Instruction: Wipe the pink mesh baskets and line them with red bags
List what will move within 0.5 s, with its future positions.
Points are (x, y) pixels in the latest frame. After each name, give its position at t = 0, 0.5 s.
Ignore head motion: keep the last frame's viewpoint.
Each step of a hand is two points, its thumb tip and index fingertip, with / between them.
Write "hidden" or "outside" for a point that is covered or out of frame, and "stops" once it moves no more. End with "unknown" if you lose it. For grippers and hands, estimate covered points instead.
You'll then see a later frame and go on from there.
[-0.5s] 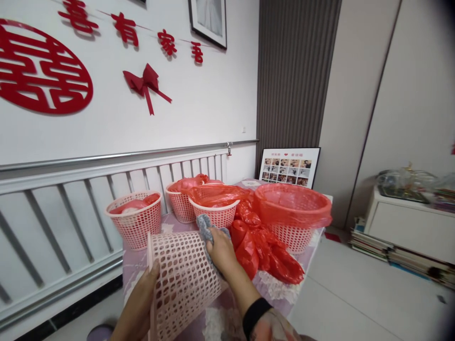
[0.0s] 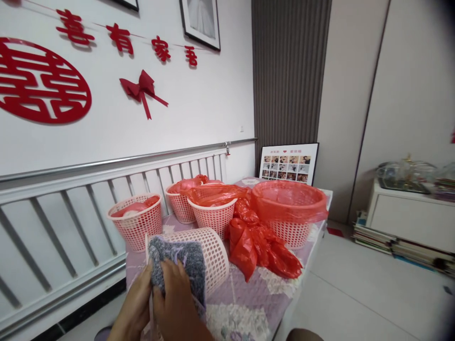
pink mesh basket: (196, 267) (182, 274)
blue-gray cleaning cloth: (180, 262) (215, 246)
right hand: (162, 289)/(159, 260) (216, 249)/(213, 233)

